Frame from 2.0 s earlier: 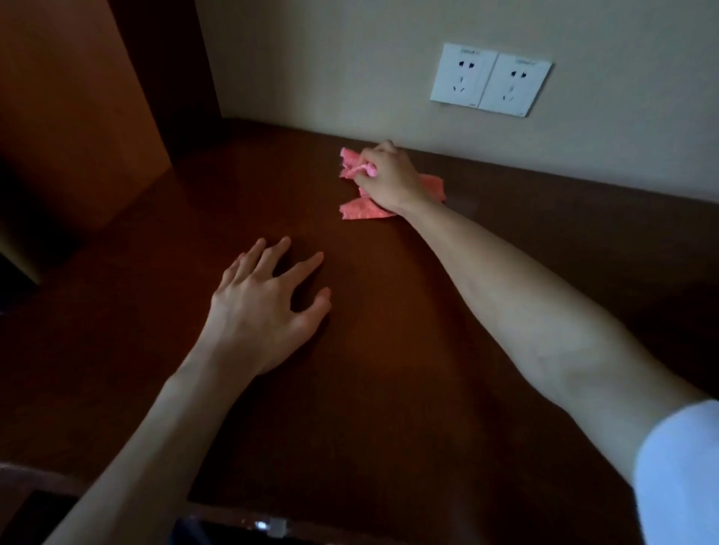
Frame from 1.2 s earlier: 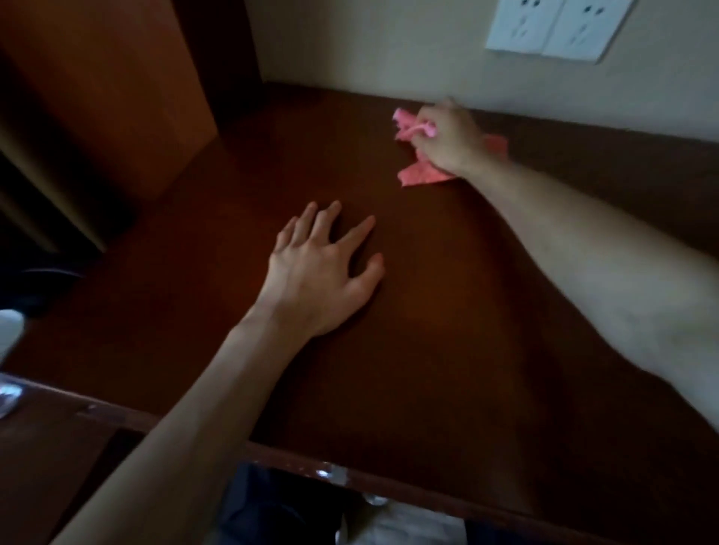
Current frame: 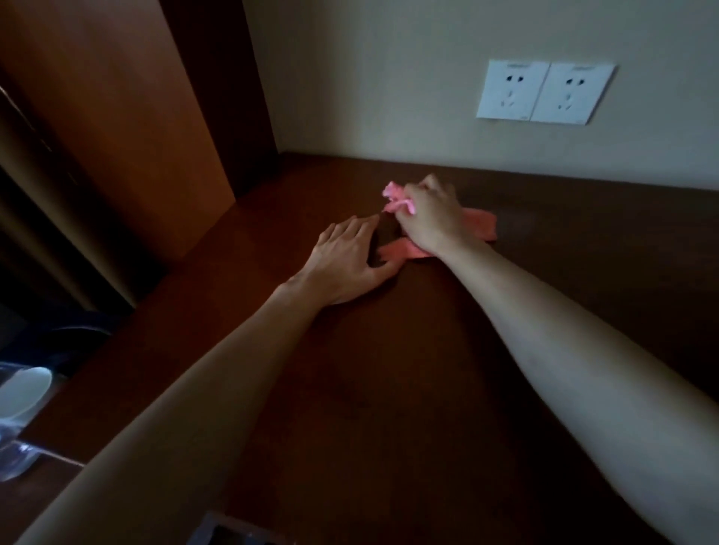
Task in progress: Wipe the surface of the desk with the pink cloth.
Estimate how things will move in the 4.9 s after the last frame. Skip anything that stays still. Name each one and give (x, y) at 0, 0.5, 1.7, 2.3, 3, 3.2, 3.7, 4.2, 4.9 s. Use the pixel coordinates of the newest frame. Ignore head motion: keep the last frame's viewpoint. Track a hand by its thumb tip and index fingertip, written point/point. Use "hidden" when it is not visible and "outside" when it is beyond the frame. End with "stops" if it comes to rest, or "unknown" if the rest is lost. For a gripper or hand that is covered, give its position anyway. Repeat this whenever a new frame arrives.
pink cloth: (433, 225) (455, 279) (474, 276) (518, 336) (493, 195) (516, 234) (524, 417) (502, 195) (527, 280)
left hand: (399, 258)/(374, 213) (484, 296)/(476, 234) (486, 279)/(496, 248) (527, 345)/(549, 310) (504, 188)/(496, 189) (530, 230)/(529, 215) (536, 429)/(572, 381) (519, 190)/(510, 184) (540, 280)/(540, 254)
right hand: (400, 214)/(402, 208) (680, 353)/(654, 315) (679, 349)/(656, 314) (690, 358)/(658, 323) (693, 349)/(657, 307) (685, 351)/(657, 313) (674, 354)/(655, 321) (677, 348)/(657, 309) (676, 349)/(660, 317)

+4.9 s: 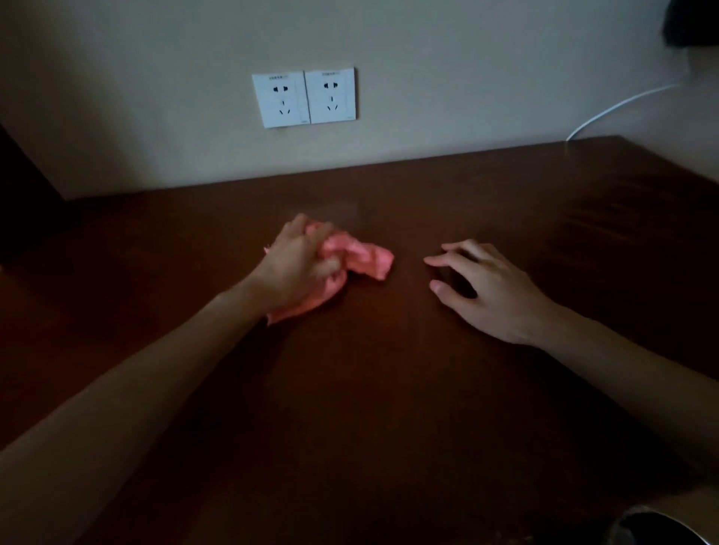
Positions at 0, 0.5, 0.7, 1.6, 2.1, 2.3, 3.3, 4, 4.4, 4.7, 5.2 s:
pink cloth: (331, 263) (369, 223) (361, 324) (365, 265) (277, 296) (309, 211) (314, 381) (401, 374) (386, 339) (377, 268) (336, 320)
left hand: (337, 260)/(337, 237) (383, 219)/(368, 205) (378, 327)/(374, 291) (375, 262)/(365, 241) (288, 291)/(284, 265) (331, 199)/(311, 194) (329, 384)/(319, 345) (421, 385)/(415, 331) (319, 261)/(325, 241) (284, 288)/(283, 259) (283, 291)/(283, 260)
right hand: (435, 283)/(426, 261) (433, 286)/(425, 261) (434, 289)/(427, 266) (435, 287)/(427, 262) (435, 283)/(428, 261) (432, 281)/(425, 256) (432, 285)/(425, 263) (434, 286)/(426, 262) (396, 284)/(382, 257) (366, 270)/(369, 257) (319, 338)/(312, 320)

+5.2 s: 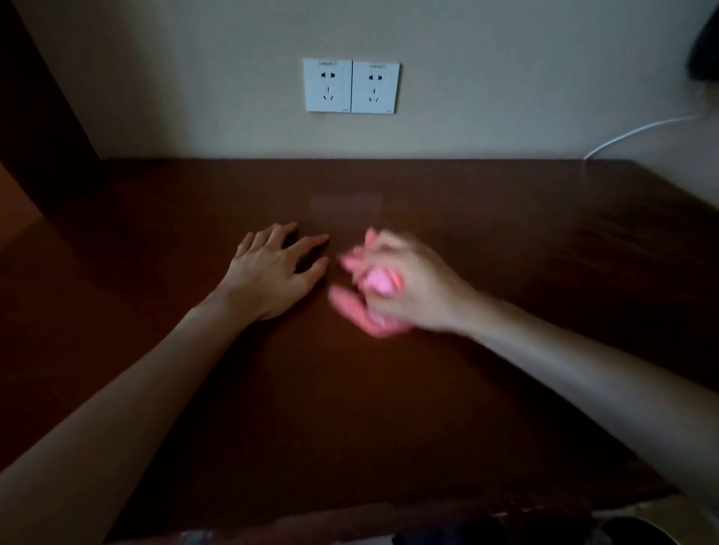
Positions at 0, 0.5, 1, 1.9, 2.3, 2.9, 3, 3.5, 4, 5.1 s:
pink cloth: (380, 287) (432, 263) (427, 255) (418, 179) (391, 166) (416, 214) (474, 223) (467, 169) (433, 180) (436, 214)
left hand: (327, 258)/(326, 231) (329, 260)/(327, 233) (326, 259)/(323, 234) (364, 206)/(351, 188) (365, 207)/(352, 187) (357, 208)/(348, 195) (373, 212)/(366, 198) (435, 199)/(419, 182) (435, 201)/(419, 184) (466, 223)/(466, 194)
right hand: (364, 300)/(357, 285) (419, 273)/(415, 259) (416, 252)/(416, 243) (414, 174)/(417, 170) (385, 161)/(392, 160) (410, 216)/(397, 202) (464, 223)/(454, 208) (456, 161)/(463, 163) (429, 181)/(422, 172) (552, 272)/(535, 250)

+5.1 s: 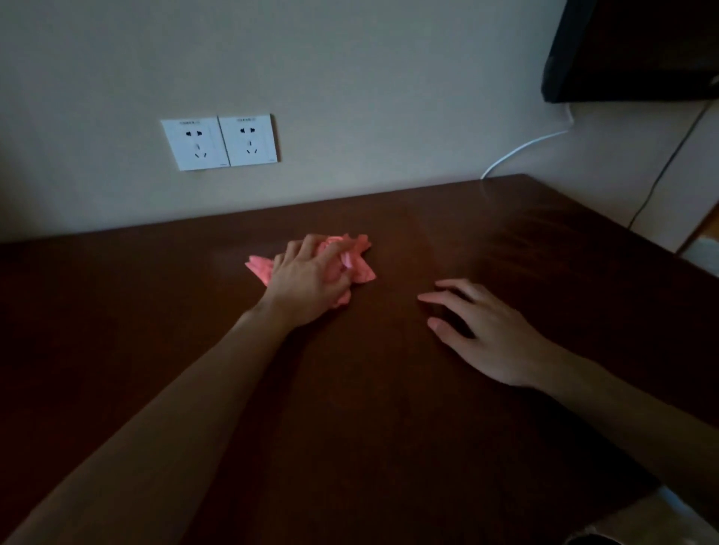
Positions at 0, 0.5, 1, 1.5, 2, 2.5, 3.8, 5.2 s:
pink cloth: (320, 267) (342, 260) (378, 429) (324, 239) outside (353, 266) (356, 318) (419, 445)
left hand: (350, 274)/(349, 242) (372, 256)/(374, 246) (395, 452)/(412, 411) (354, 237)/(352, 224) outside (375, 266)/(382, 250) (372, 327)/(383, 306) (293, 341)/(291, 307)
right hand: (431, 321)/(418, 296) (432, 321)/(421, 297) (439, 317)/(420, 299) (438, 313)/(419, 296) (439, 317)/(419, 300) (440, 313)/(421, 294) (440, 315)/(422, 295) (382, 448)/(365, 433)

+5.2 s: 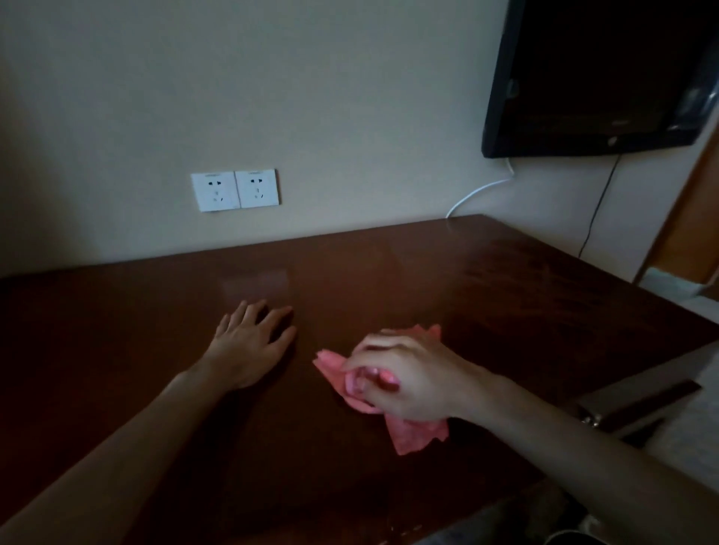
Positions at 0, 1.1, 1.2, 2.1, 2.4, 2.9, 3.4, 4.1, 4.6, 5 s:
pink cloth: (388, 384) (407, 346) (433, 315) (465, 382) (422, 444) (422, 407) (400, 304) (373, 242) (383, 243) (399, 234)
left hand: (292, 330)/(290, 308) (294, 328)/(290, 302) (294, 328)/(289, 303) (359, 335)/(352, 311) (358, 335)/(351, 308) (357, 334)/(350, 308) (353, 282)/(343, 270) (353, 269)/(346, 252) stops
right hand: (360, 385)/(348, 381) (398, 353)/(391, 345) (407, 306)/(412, 303) (445, 378)/(458, 376) (411, 444)/(415, 432) (407, 406)/(405, 391) (378, 299)/(377, 294) (357, 236)/(361, 238) (369, 242)/(372, 242) (378, 228)/(388, 230)

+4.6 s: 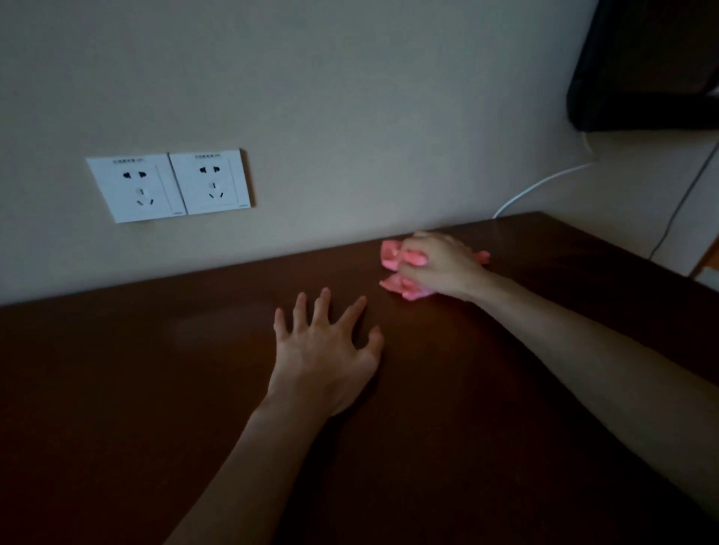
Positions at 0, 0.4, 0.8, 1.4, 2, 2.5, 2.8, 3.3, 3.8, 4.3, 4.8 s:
pink cloth: (418, 267) (433, 245) (441, 328) (425, 290) (543, 369) outside (539, 393) (457, 255) (488, 326) (465, 245) (495, 294)
left hand: (381, 326)/(366, 289) (381, 324)/(366, 287) (381, 325)/(363, 286) (381, 326)/(361, 295) (480, 477)/(450, 398) (477, 478)/(446, 399) (480, 430)/(441, 384) (452, 334)/(435, 293) stops
right hand: (398, 267)/(400, 264) (404, 237)/(417, 238) (430, 325)/(419, 318) (404, 288)/(400, 273) (516, 358)/(498, 334) (591, 527)/(565, 496) (505, 389)/(504, 375) (436, 241)/(436, 241) (472, 322)/(464, 314) (443, 234)/(447, 237) (477, 289)/(470, 282)

